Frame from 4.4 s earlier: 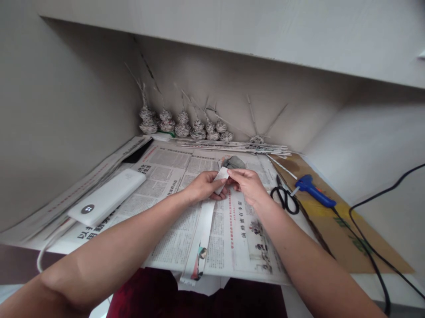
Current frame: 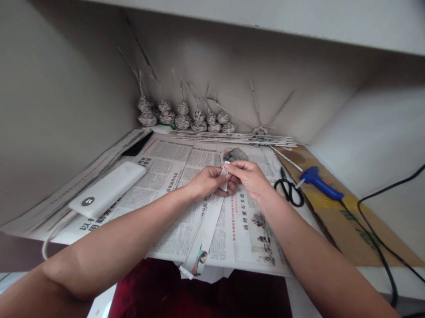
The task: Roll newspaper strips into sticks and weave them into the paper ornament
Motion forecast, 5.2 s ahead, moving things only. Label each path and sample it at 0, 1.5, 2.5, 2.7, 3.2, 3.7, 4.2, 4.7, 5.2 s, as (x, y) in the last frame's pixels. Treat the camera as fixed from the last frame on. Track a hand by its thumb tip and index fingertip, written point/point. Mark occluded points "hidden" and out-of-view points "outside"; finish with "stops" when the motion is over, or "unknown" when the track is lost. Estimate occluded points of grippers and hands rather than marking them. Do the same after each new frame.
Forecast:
newspaper strip / rolled paper stick: (211, 216) (213, 216) (216, 212) (216, 211) (217, 211) (218, 211) (220, 209) (219, 206) (221, 204)
left hand: (237, 175)/(236, 183) (237, 179)/(239, 185) (240, 181)/(240, 188) (240, 179)/(239, 188) (240, 178)/(240, 189) (241, 182)/(240, 191) stops

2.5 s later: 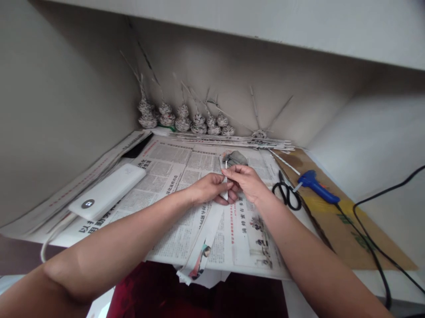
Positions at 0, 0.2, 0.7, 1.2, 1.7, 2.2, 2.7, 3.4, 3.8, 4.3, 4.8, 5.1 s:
newspaper strip / rolled paper stick: (214, 216) (213, 216) (215, 215) (216, 215) (218, 213) (217, 210) (219, 209) (219, 208) (219, 206) (219, 203) stops
right hand: (224, 172)/(228, 177) (224, 172)/(225, 176) (226, 169)/(230, 176) (225, 169)/(226, 176) (225, 171)/(228, 178) (225, 173)/(225, 176) (227, 169)/(228, 173) (228, 168)/(226, 174) (230, 167)/(225, 171) (228, 170)/(229, 174) stops

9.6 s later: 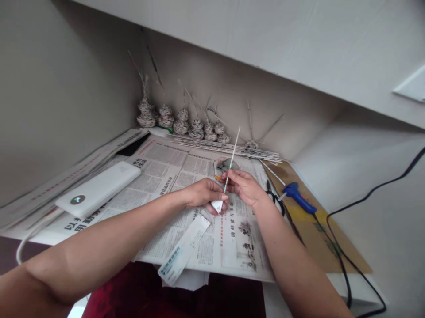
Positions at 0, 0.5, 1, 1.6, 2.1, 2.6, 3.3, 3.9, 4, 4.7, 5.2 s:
newspaper strip / rolled paper stick: (217, 206) (217, 205) (210, 188) (206, 186) (208, 185) (209, 183) (218, 201) (218, 206) stops
left hand: (230, 199)/(228, 204) (230, 196)/(228, 200) (221, 175)/(217, 178) (218, 170)/(213, 174) (218, 172)/(213, 176) (217, 172)/(215, 175) (230, 192)/(226, 195) (230, 200)/(228, 204) (230, 200)/(228, 204) (231, 196)/(228, 201) (230, 195)/(229, 200)
right hand: (228, 174)/(225, 177) (226, 177)/(218, 179) (216, 186)/(214, 180) (211, 185)/(214, 187) (210, 187)/(214, 193) (212, 190)/(214, 195) (226, 176)/(217, 177) (224, 177)/(222, 180) (223, 177)/(222, 180) (224, 178)/(221, 180) (222, 180)/(220, 184)

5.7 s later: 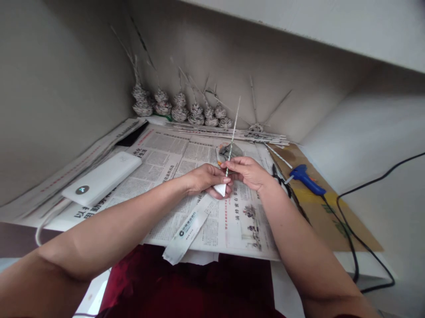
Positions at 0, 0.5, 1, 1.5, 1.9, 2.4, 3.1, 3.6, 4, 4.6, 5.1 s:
right hand: (226, 163)/(224, 166) (229, 156)/(228, 162) (235, 157)/(234, 159) (235, 157)/(231, 146) (225, 161)/(222, 164) (226, 162)/(223, 165) (228, 160)/(222, 157) (226, 162)/(224, 166) stops

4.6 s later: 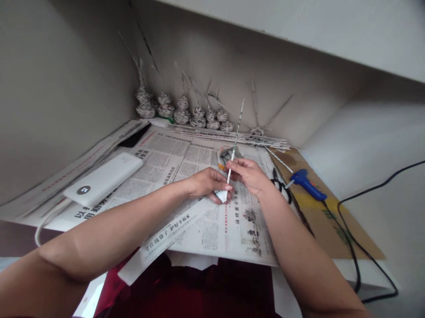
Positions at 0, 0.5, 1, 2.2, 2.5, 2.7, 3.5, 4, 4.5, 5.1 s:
newspaper strip / rolled paper stick: (223, 194) (223, 194) (224, 194) (227, 189) (228, 185) (229, 181) (231, 169) (234, 159) (238, 149) (243, 141)

